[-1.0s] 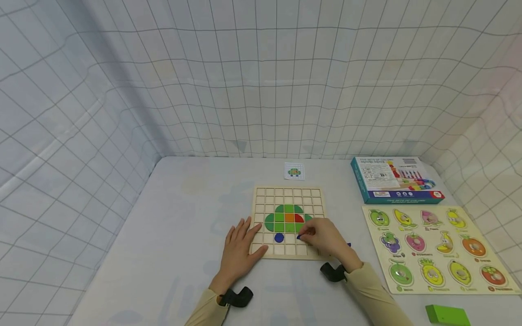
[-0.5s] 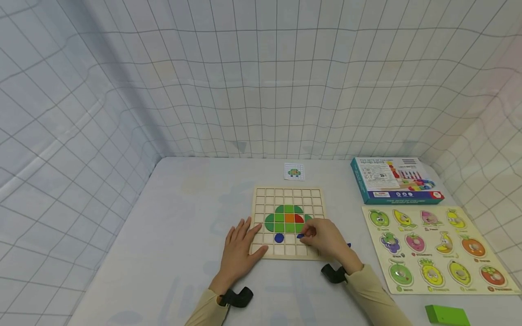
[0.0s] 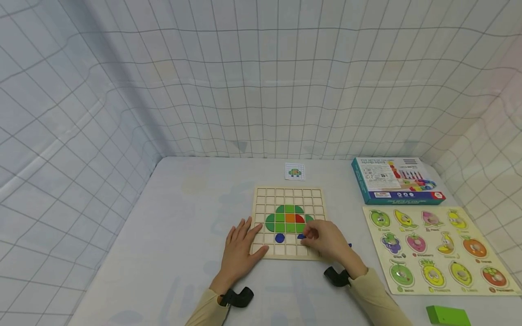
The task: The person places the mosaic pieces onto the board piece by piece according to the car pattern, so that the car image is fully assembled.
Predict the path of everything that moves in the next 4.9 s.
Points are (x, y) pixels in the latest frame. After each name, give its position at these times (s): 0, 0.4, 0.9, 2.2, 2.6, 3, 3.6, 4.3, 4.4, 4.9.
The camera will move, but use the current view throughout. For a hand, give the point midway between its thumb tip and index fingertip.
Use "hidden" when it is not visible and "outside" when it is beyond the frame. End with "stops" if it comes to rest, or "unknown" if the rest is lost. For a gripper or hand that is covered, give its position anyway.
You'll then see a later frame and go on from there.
blue half-hexagon mosaic piece: (350, 245) (349, 246) (348, 247) (345, 251) (340, 247) (314, 240) (302, 240) stops
right hand: (295, 240) (317, 240) (334, 249) (333, 254) (328, 248) (303, 244) (291, 244) stops

